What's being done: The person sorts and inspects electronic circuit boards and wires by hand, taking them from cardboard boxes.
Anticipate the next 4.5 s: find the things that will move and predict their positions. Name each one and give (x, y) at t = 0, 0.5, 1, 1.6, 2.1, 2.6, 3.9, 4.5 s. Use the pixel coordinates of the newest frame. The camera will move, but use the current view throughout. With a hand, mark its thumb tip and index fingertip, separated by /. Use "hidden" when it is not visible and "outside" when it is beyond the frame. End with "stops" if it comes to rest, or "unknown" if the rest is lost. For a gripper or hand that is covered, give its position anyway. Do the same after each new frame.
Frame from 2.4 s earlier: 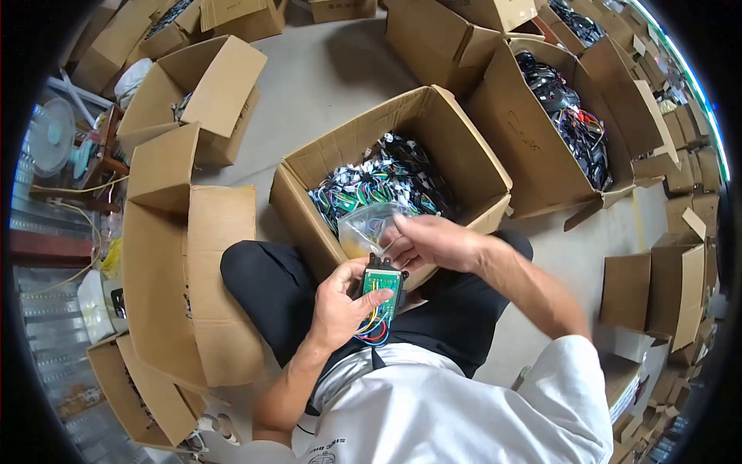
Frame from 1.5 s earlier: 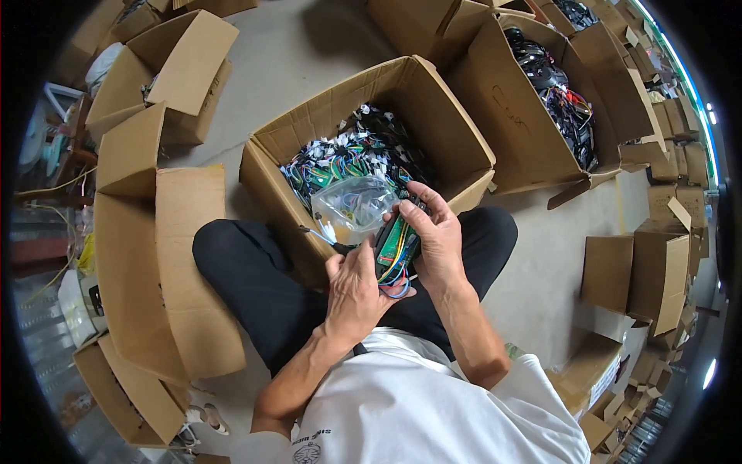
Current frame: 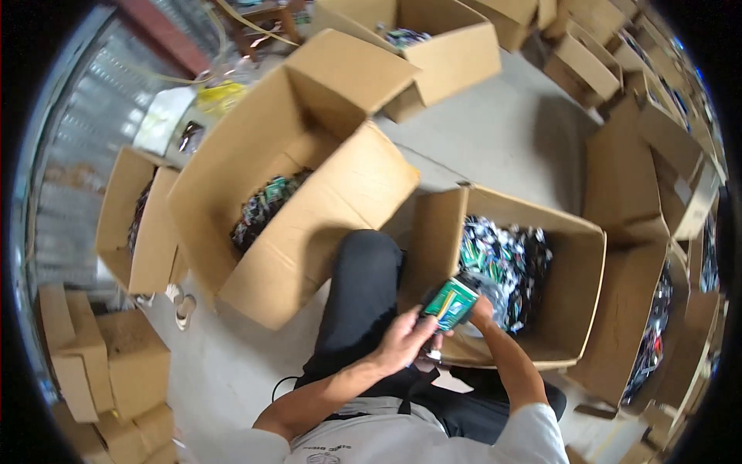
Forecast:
wired display units with green circuit boards: (450, 304) (498, 323) (468, 349) (487, 357) (428, 261) (246, 186) hidden hidden
wired display units with green circuit boards: hidden hidden hidden hidden hidden hidden (521, 316) (474, 341)
left hand: (434, 318)/(443, 319) (479, 333)/(487, 330) (444, 352)/(446, 333) (458, 362)/(476, 364) (407, 283)/(390, 285) (246, 174)/(254, 177) (514, 301)/(520, 308) (482, 326)/(484, 277)
right hand: (466, 305)/(469, 302) (487, 341)/(486, 336) (548, 355)/(523, 338) (563, 387)/(547, 351) (468, 438)/(499, 358) (516, 310)/(513, 304) (502, 378)/(506, 360) (474, 414)/(490, 389)

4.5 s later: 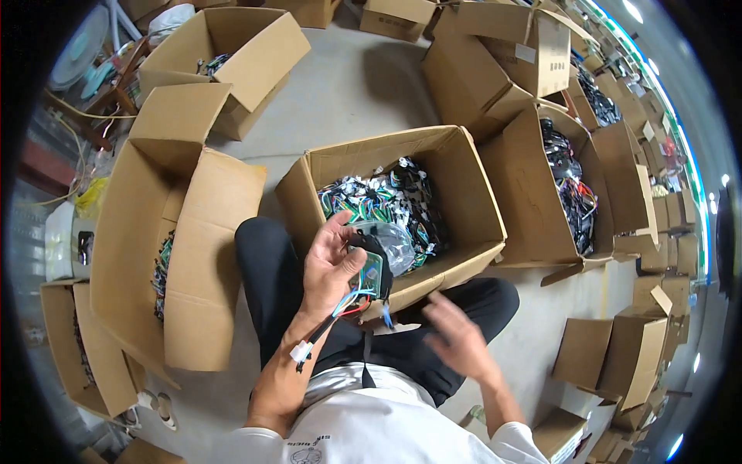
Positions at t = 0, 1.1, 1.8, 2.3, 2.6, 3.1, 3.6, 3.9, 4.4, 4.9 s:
wired display units with green circuit boards: (370, 269) (359, 271) (318, 251) (385, 281) (380, 274) (369, 272) (391, 282) (371, 289) (127, 235) hidden
yellow rubber band: hidden hidden hidden hidden hidden (386, 309) (415, 301) (386, 283) hidden hidden
left hand: (364, 252)/(347, 213) (351, 281)/(349, 277) (316, 264)/(323, 258) (369, 293)/(391, 292) (368, 289)/(373, 283) (354, 290)/(366, 292) (373, 296)/(371, 285) (360, 302)/(352, 283) (128, 245)/(138, 246) (176, 236)/(166, 222)
right hand: (432, 339)/(428, 308) (391, 247)/(385, 241) (378, 251)/(378, 253) (395, 289)/(392, 294) (466, 266)/(447, 264) (421, 340)/(418, 321) (493, 267)/(440, 246) (481, 313)/(420, 252) (443, 230)/(439, 228) (418, 205)/(436, 194)

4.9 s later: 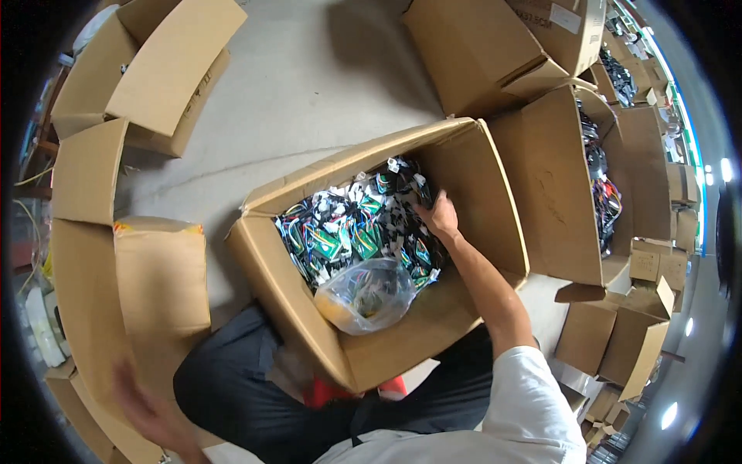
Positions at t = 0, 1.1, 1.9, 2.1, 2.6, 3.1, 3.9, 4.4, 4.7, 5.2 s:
wired display units with green circuit boards: hidden (414, 358) (465, 362) (457, 348) (396, 391) (440, 401) (330, 391) (304, 387) (313, 405) (382, 376)
left hand: (132, 383)/(115, 364) (388, 346)/(426, 328) (438, 426)/(443, 387) (419, 395)/(420, 397) (387, 393)/(392, 376) (440, 443)/(407, 384) (317, 403)/(328, 387) (293, 411)/(308, 391) (305, 430)/(318, 407) (365, 398)/(386, 386)
right hand: (417, 211)/(439, 194) (447, 417)/(430, 423) (475, 355)/(462, 350) (472, 354)/(464, 341) (426, 429)/(437, 400) (468, 376)/(468, 336) (367, 293)/(368, 289) (362, 293)/(363, 291) (357, 296)/(359, 293) (407, 374)/(412, 372)

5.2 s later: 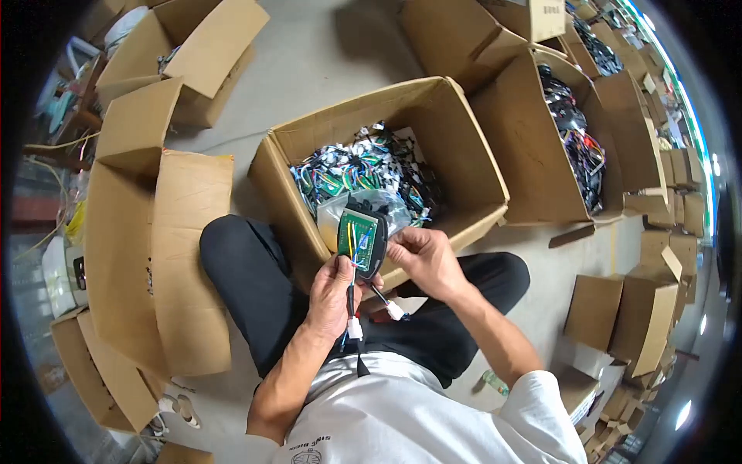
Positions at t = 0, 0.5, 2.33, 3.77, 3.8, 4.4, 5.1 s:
wired display units with green circuit boards: (361, 239) (361, 272) (132, 315) hidden hidden hidden hidden
wired display units with green circuit boards: hidden hidden hidden (402, 248) (406, 253) (391, 276) (405, 270)
left hand: (345, 258)/(365, 256) (335, 292)/(365, 286) (134, 311)/(143, 308) (391, 235)/(394, 218) (392, 242)/(392, 222) (384, 304)/(392, 254) (418, 308)/(384, 247)
right hand: (385, 248)/(391, 252) (455, 255)/(442, 269) (404, 204)/(407, 200) (434, 270)/(434, 250) (425, 265)/(427, 248) (425, 280)/(419, 263) (410, 244)/(422, 238)

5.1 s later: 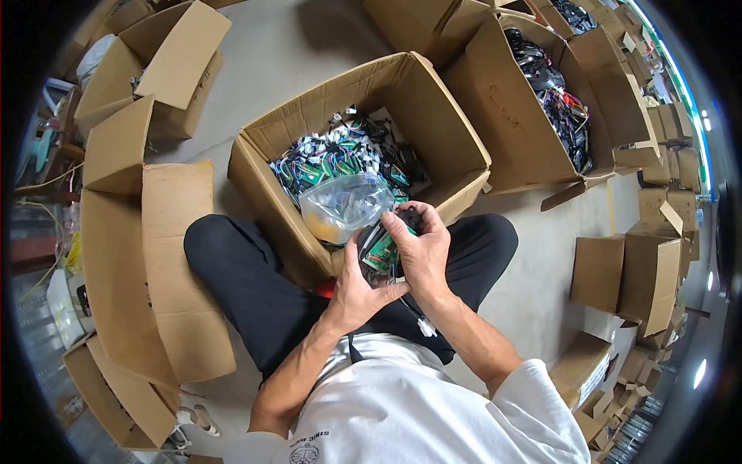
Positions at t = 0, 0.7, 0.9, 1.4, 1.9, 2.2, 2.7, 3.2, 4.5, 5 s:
wired display units with green circuit boards: (386, 246) (376, 239) (375, 234) (363, 246) (295, 256) (281, 250) (275, 255) (341, 240) (338, 265) (312, 236)
yellow rubber band: hidden hidden hidden hidden hidden hidden hidden hidden (345, 290) (352, 271)
left hand: (404, 284)/(364, 226) (391, 274)/(349, 223) (391, 276)/(350, 225) (360, 271)/(361, 263) (292, 264)/(296, 259) (277, 265)/(283, 255) (272, 276)/(281, 260) (323, 268)/(352, 254) (331, 281)/(317, 262) (293, 261)/(315, 254)
right hand: (386, 219)/(400, 212) (383, 208)/(389, 200) (383, 203)/(390, 196) (361, 225)/(373, 202) (334, 228)/(338, 228) (340, 226)/(340, 227) (354, 214)/(357, 213) (370, 251)/(373, 257) (384, 318)/(351, 282) (435, 249)/(410, 267)

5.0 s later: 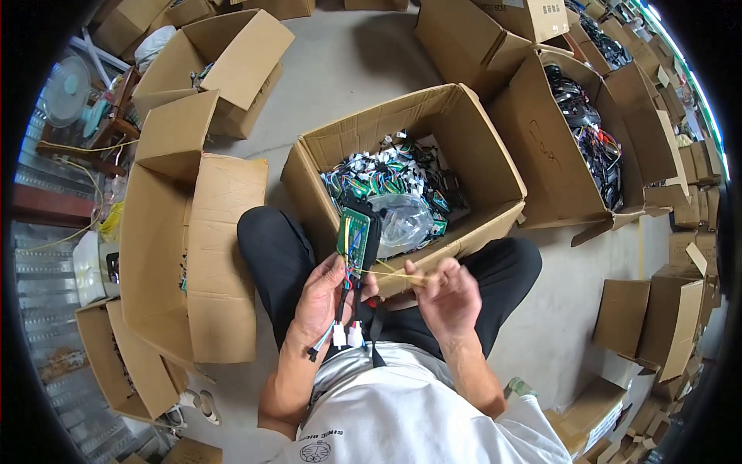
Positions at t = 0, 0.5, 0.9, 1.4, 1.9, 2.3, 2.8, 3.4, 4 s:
wired display units with green circuit boards: (357, 235) (348, 259) (351, 268) (322, 265) (307, 264) (216, 254) (189, 259) hidden hidden
yellow rubber band: (388, 273) (402, 285) (344, 270) (332, 268) (333, 273) hidden hidden hidden hidden
left hand: (336, 255)/(357, 252) (318, 275)/(333, 263) (342, 277)/(334, 265) (295, 273)/(305, 275) (276, 270)/(294, 269) (195, 278)/(213, 273) (192, 260)/(196, 259) (260, 214)/(254, 201) (283, 197)/(282, 187)
right hand: (466, 261)/(442, 275) (505, 232)/(423, 215) (427, 314)/(397, 211) (367, 314)/(367, 303) (358, 293)/(356, 286) (352, 305)/(350, 294) (431, 225)/(434, 223) (430, 182)/(439, 171) (468, 172)/(470, 173)

